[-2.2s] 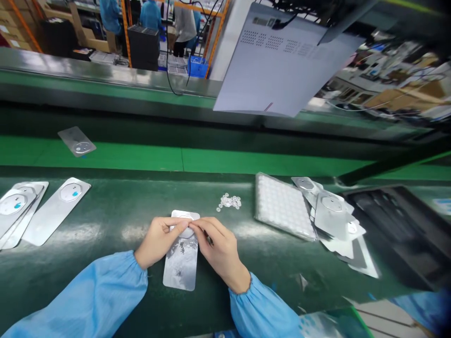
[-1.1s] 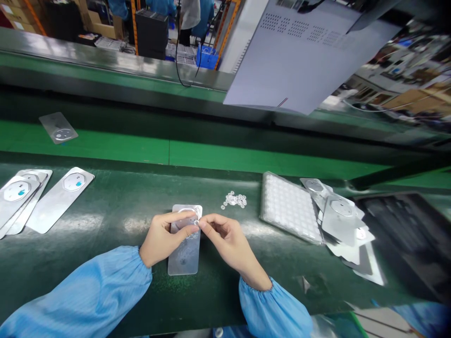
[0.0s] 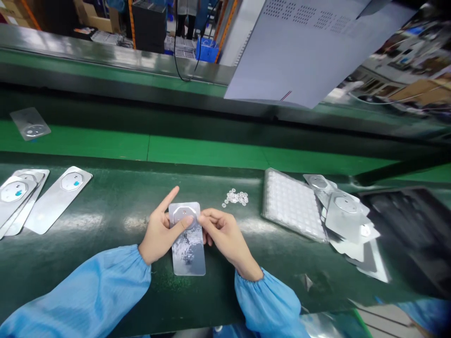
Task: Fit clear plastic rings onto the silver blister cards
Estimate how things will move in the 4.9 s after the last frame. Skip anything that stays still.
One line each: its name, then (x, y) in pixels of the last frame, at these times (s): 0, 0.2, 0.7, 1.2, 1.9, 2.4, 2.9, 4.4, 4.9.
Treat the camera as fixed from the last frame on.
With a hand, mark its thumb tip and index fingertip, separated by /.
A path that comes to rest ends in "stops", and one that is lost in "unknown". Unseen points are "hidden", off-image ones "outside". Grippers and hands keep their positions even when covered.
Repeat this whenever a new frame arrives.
silver card with round cutout: (187, 239) (182, 238) (181, 237) (186, 163) (180, 142) stops
silver card with round cutout: (58, 200) (58, 200) (58, 200) (28, 212) (163, 224) (164, 229) (165, 232) (167, 236) (164, 234)
left hand: (194, 218)/(173, 188) (193, 215)/(180, 193) (193, 216)/(186, 215) (97, 191)/(80, 166) (174, 204)/(174, 199) (179, 210)/(177, 207) (177, 211)/(170, 224) (172, 203)/(178, 207) (167, 203)/(174, 203)
right hand: (197, 215)/(197, 225) (194, 222)/(190, 224) (189, 227)/(188, 226) (182, 172)/(184, 185) (166, 228)/(165, 237) (168, 228)/(178, 242) (185, 221)/(175, 213) (309, 273)/(305, 262) (218, 296)/(212, 270)

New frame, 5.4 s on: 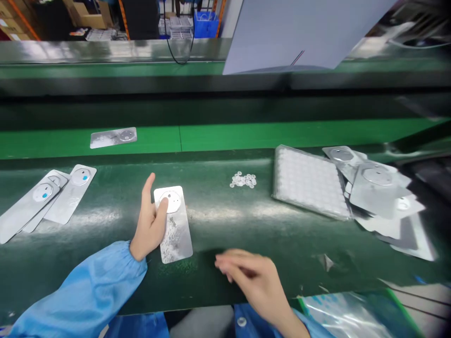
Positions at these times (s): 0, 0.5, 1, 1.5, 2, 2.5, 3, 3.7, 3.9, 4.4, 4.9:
silver card with round cutout: (173, 224) (166, 230) (166, 230) (163, 228) (163, 230) (159, 229) (169, 137) stops
silver card with round cutout: (72, 194) (72, 194) (72, 194) (72, 194) (72, 194) (72, 194) (76, 194) (143, 216) (168, 221) (167, 226) (171, 231)
small clear plastic ring: (218, 264) (189, 220) (185, 213) (183, 211) (182, 213) hidden hidden hidden hidden hidden hidden
left hand: (171, 201)/(159, 181) (190, 223)/(192, 217) (190, 223)/(171, 183) (190, 224)/(156, 182) (185, 221)/(159, 182) (181, 206)/(179, 195) (92, 186)/(68, 156) (150, 186)/(148, 177) (173, 198)/(177, 191) (177, 203)/(176, 213) (169, 203)/(176, 216)
right hand: (218, 261)/(212, 267) (187, 219)/(189, 220) (188, 213)/(187, 221) (185, 213)/(187, 224) (183, 211)/(190, 223) (182, 217)/(186, 227) unknown

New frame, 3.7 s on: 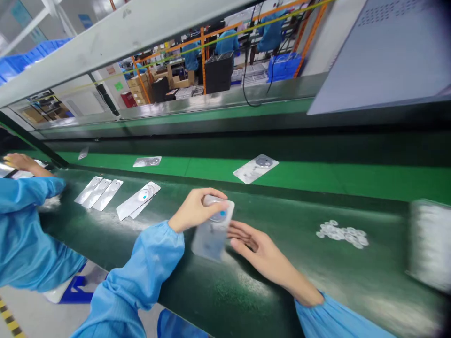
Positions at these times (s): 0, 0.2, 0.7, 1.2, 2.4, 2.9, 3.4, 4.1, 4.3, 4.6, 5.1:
silver card with round cutout: (213, 228) (239, 241) (236, 243) (237, 249) (240, 248) (239, 248) (241, 251) (245, 256) (244, 256) (243, 257) (246, 254)
small clear plastic ring: hidden hidden hidden hidden hidden hidden (287, 296) (263, 256) (259, 251) (256, 248) hidden
left hand: (224, 204)/(222, 197) (249, 220)/(249, 216) (249, 227)/(245, 238) (239, 226)/(244, 241) (240, 221)/(249, 229) (238, 218)/(247, 227) unknown
right hand: (229, 238)/(224, 231) (235, 236)/(237, 254) (261, 234)/(251, 226) (251, 236)/(244, 229) outside/(434, 306) outside/(290, 322) (284, 293)/(287, 313) (262, 255)/(264, 268) (260, 250)/(261, 264) (258, 248)/(260, 263) (256, 240)/(263, 250)

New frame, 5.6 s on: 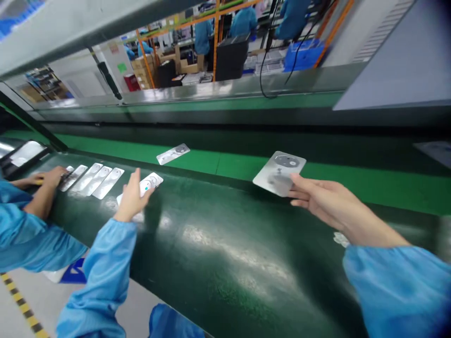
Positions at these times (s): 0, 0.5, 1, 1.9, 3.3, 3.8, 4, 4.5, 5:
silver card with round cutout: (280, 174) (220, 151) stops
silver card with round cutout: (138, 191) (207, 224) (251, 248) (255, 266) (287, 272) hidden hidden hidden hidden
silver card with round cutout: (155, 195) (155, 195) (155, 195) (155, 195) (155, 195) (155, 195) (141, 184) (229, 240) (246, 257)
left hand: (159, 190)/(148, 173) (211, 209)/(209, 209) (266, 230)/(261, 236) (265, 238)/(261, 254) (328, 264)/(302, 259) (166, 196)/(160, 178) (149, 188)/(141, 169) (233, 219)/(228, 214) (265, 240)/(258, 245)
right hand: (280, 180)/(279, 194) (236, 248)/(229, 245) (267, 250)/(262, 259) (275, 249)/(262, 235) outside unknown

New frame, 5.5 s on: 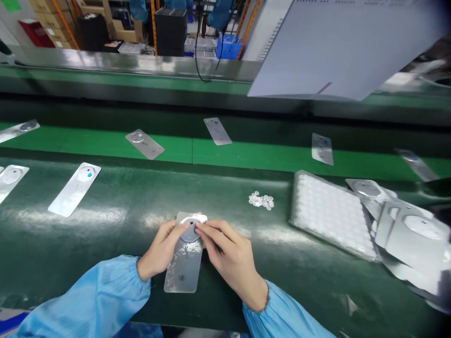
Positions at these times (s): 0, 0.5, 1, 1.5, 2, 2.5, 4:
silver card with round cutout: (185, 253) (187, 250) (214, 254) outside (447, 232) stops
silver card with round cutout: (217, 131) (217, 131) (217, 131) (198, 122) (243, 198) (194, 235) (207, 235)
left hand: (189, 221)/(195, 232) (189, 216)/(197, 224) (229, 231)/(219, 231) (208, 123)/(195, 103) (228, 187)/(222, 156) (206, 212)/(203, 201) (202, 206)/(204, 210)
right hand: (204, 231)/(193, 227) (250, 241)/(248, 245) (344, 313)/(324, 283) outside (228, 205)/(221, 210) (214, 222)/(209, 220) unknown

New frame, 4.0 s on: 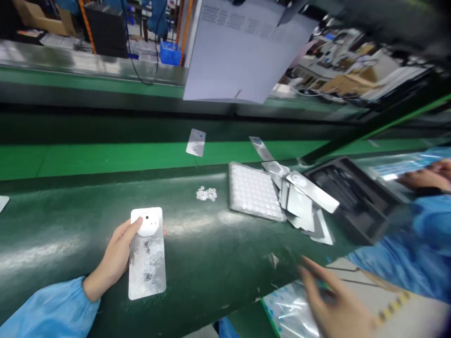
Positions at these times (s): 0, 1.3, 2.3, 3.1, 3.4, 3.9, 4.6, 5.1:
silver card with round cutout: (147, 253) (151, 246) (147, 264) (145, 269) (142, 266) (58, 167) (16, 161) (16, 161)
silver card with round cutout: (196, 143) (196, 143) (196, 143) (196, 143) (196, 143) (196, 143) (149, 152) (146, 260)
small clear plastic ring: hidden (196, 294) (166, 243) (159, 240) hidden hidden hidden hidden
left hand: (147, 218)/(155, 219) (153, 233)/(143, 211) (168, 258)/(167, 223) (162, 251)/(149, 210) (161, 238)/(159, 244) (82, 146)/(72, 141) (161, 164)/(153, 161) (159, 226)/(163, 218)

